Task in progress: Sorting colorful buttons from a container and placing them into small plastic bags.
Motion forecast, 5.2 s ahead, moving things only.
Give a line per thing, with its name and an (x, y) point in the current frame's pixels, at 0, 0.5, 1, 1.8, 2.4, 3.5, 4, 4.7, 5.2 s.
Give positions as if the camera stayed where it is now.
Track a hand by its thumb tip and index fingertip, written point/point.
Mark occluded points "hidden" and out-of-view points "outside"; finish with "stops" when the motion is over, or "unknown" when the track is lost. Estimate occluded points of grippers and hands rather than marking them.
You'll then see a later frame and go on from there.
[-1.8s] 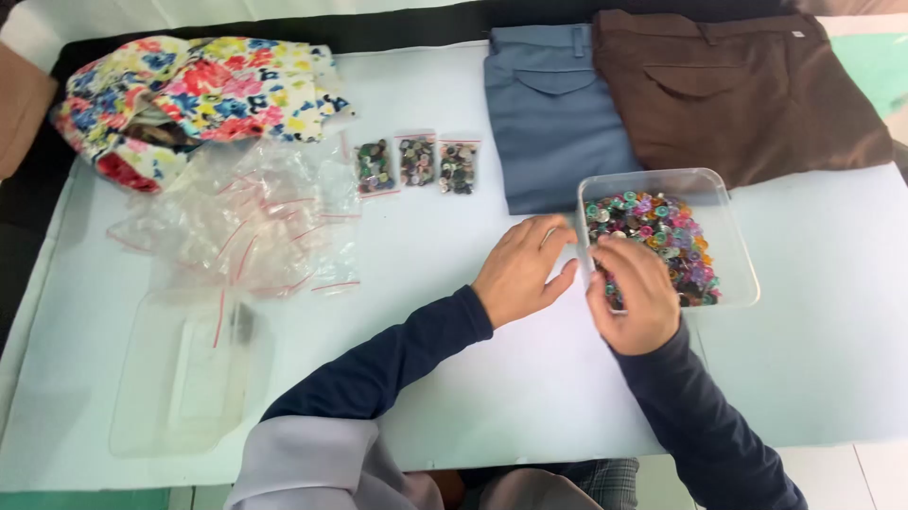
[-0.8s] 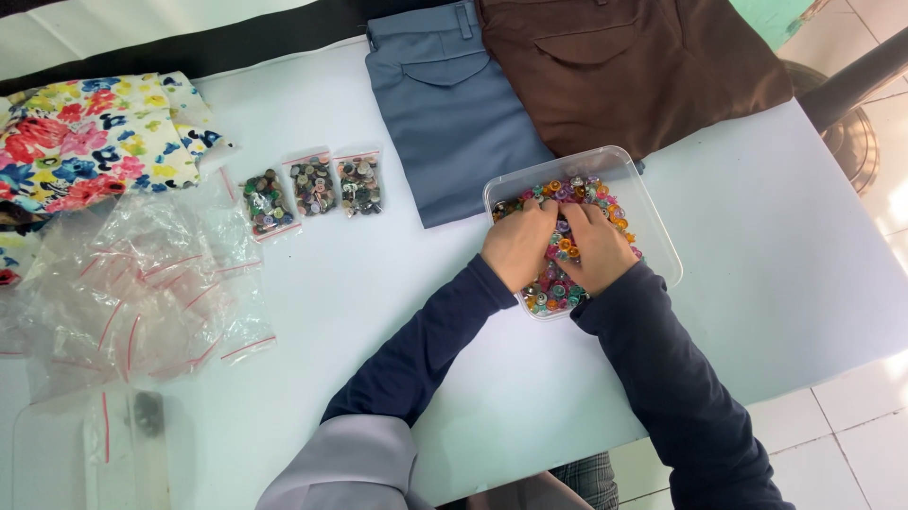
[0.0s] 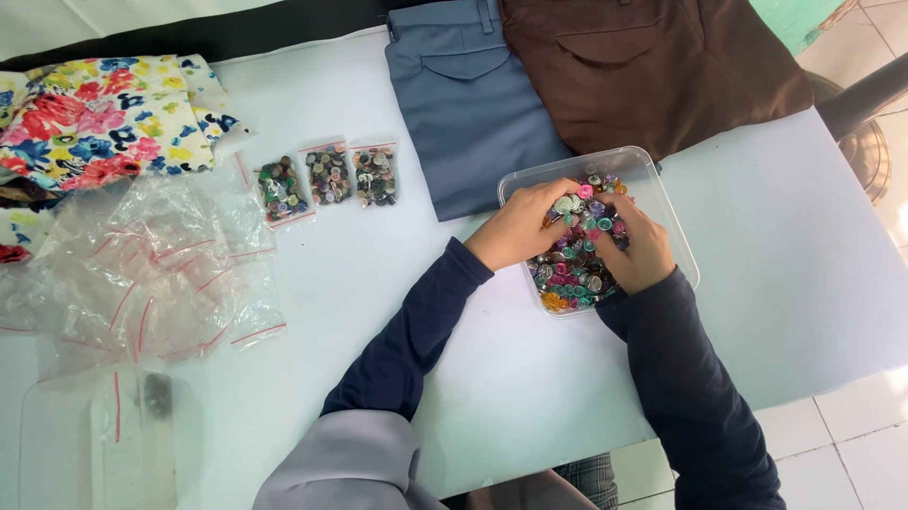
left hand: (568, 218)/(581, 192) (564, 204)/(584, 185) (561, 208)/(587, 188) (545, 233)/(555, 230) (554, 225)/(563, 214) (443, 264)/(439, 255) (444, 267)/(448, 254) stops
right hand: (596, 232)/(596, 201) (592, 227)/(584, 199) (602, 213)/(594, 197) (584, 234)/(580, 226) (616, 224)/(615, 221) (470, 261)/(465, 254) (470, 260)/(465, 252) (464, 264)/(458, 246) (463, 267)/(458, 247)

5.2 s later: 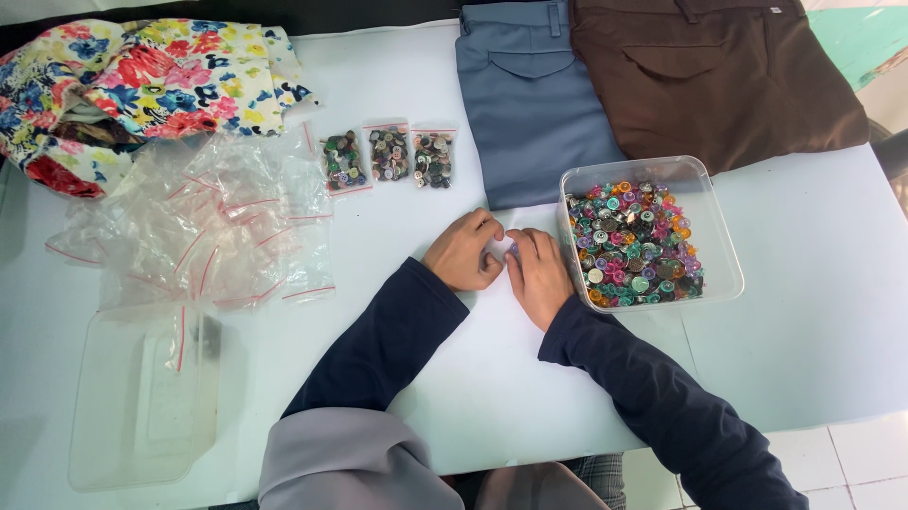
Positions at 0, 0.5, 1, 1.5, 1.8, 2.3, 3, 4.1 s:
translucent lavender button: (498, 242) (489, 243) (480, 244) stops
left hand: (491, 257)/(498, 239) (541, 243)/(549, 225) (577, 242)/(574, 246) (574, 249)/(571, 252) (582, 244)/(573, 249) (583, 246)/(577, 246) (596, 255)/(605, 221) (620, 292)/(628, 203)
right hand: (509, 254)/(508, 234) (560, 290)/(544, 285) (590, 265)/(597, 248) (595, 250)/(591, 240) (587, 266)/(588, 249) (619, 237)/(628, 232) (602, 272)/(614, 208) (651, 216)/(633, 194)

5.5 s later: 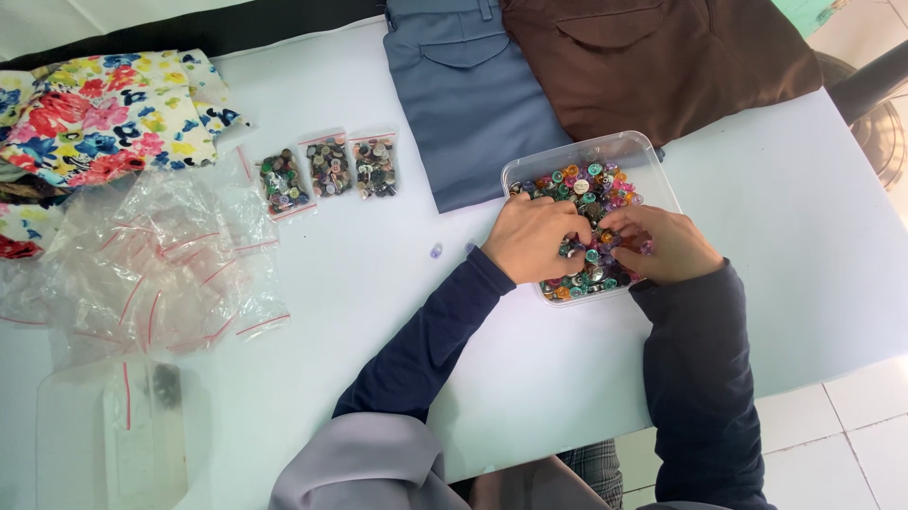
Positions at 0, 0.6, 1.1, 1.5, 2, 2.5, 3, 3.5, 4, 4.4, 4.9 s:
left hand: (577, 255)/(577, 246) (579, 239)/(575, 233) (494, 229)/(501, 214) (376, 285)/(378, 267) (376, 286)/(382, 273) (373, 283)/(377, 270) (375, 284)/(377, 265) (376, 282)/(378, 267) (377, 283)/(377, 265) (377, 282)/(376, 257) (566, 303)/(558, 235)
right hand: (615, 256)/(609, 226) (624, 201)/(612, 196) (561, 268)/(563, 260) (423, 350)/(416, 341) (407, 270)/(395, 253) (406, 271)/(395, 252) (423, 270)/(419, 247) (435, 262)/(435, 251) (435, 262)/(434, 250) (429, 272)/(424, 248) (581, 279)/(592, 215)

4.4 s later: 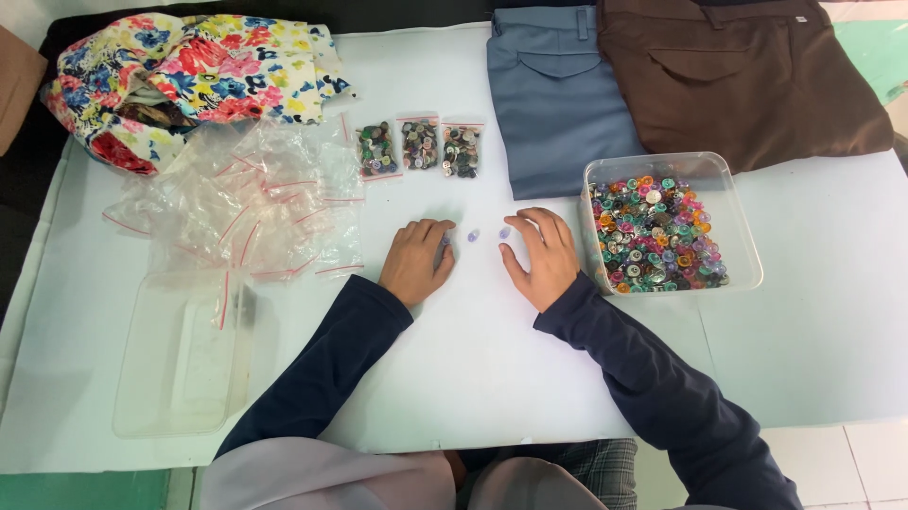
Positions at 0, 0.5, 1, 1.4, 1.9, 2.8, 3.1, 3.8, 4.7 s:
left hand: (449, 248)/(452, 226) (636, 284)/(639, 222) (611, 278)/(624, 223) (644, 232)/(657, 210) (646, 228)/(674, 190) (637, 239)/(643, 238) (637, 267)/(638, 263) (649, 230)/(641, 236) (510, 258)/(509, 249)
right hand: (505, 243)/(506, 219) (645, 273)/(664, 218) (623, 281)/(632, 222) (648, 250)/(651, 224) (653, 233)/(663, 200) (660, 258)/(655, 241) (666, 238)/(666, 231) (701, 232)/(698, 252) (538, 259)/(538, 249)

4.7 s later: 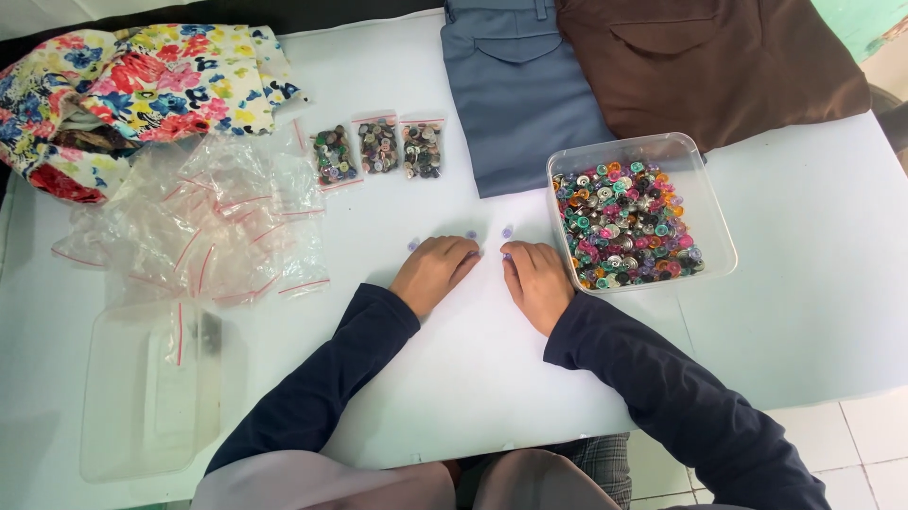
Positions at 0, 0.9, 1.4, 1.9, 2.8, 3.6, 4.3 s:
translucent lavender button: hidden hidden hidden hidden (632, 257) (632, 250) (626, 217)
left hand: (478, 258)/(477, 249) (476, 249)/(480, 238) (476, 253)/(481, 237) (481, 255)/(482, 232) (585, 244)/(581, 248) (584, 242)/(588, 242) (617, 238)/(622, 220)
right hand: (505, 259)/(504, 248) (502, 245)/(495, 227) (502, 245)/(494, 228) (496, 262)/(486, 246) (629, 268)/(630, 249) (634, 261)/(638, 245) (618, 229)/(616, 214)

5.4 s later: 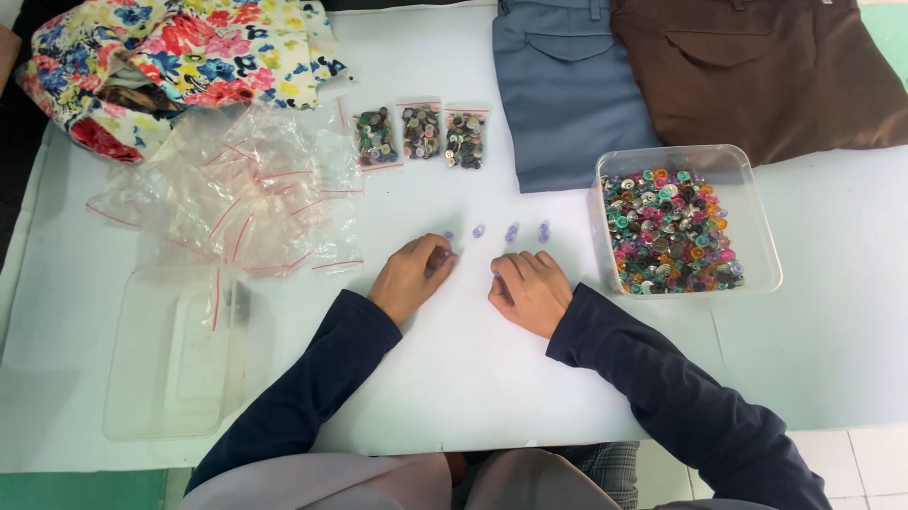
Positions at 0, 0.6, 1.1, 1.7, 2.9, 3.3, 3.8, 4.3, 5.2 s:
translucent lavender button: (495, 273) (477, 247) (476, 245) (477, 244) (485, 242) stops
left hand: (449, 260)/(444, 250) (453, 254)/(455, 244) (454, 250)/(453, 240) (454, 252)/(453, 240) (671, 286)/(686, 211) (615, 278)/(642, 213) (644, 229)/(658, 209) (644, 231)/(673, 187) (612, 268)/(642, 239)
right hand: (500, 277)/(496, 268) (483, 251)/(469, 232) (480, 248)/(468, 240) (480, 248)/(472, 240) (637, 282)/(659, 207) (628, 282)/(650, 200) (669, 238)/(662, 210) (685, 215)/(690, 193) (638, 286)/(645, 225)

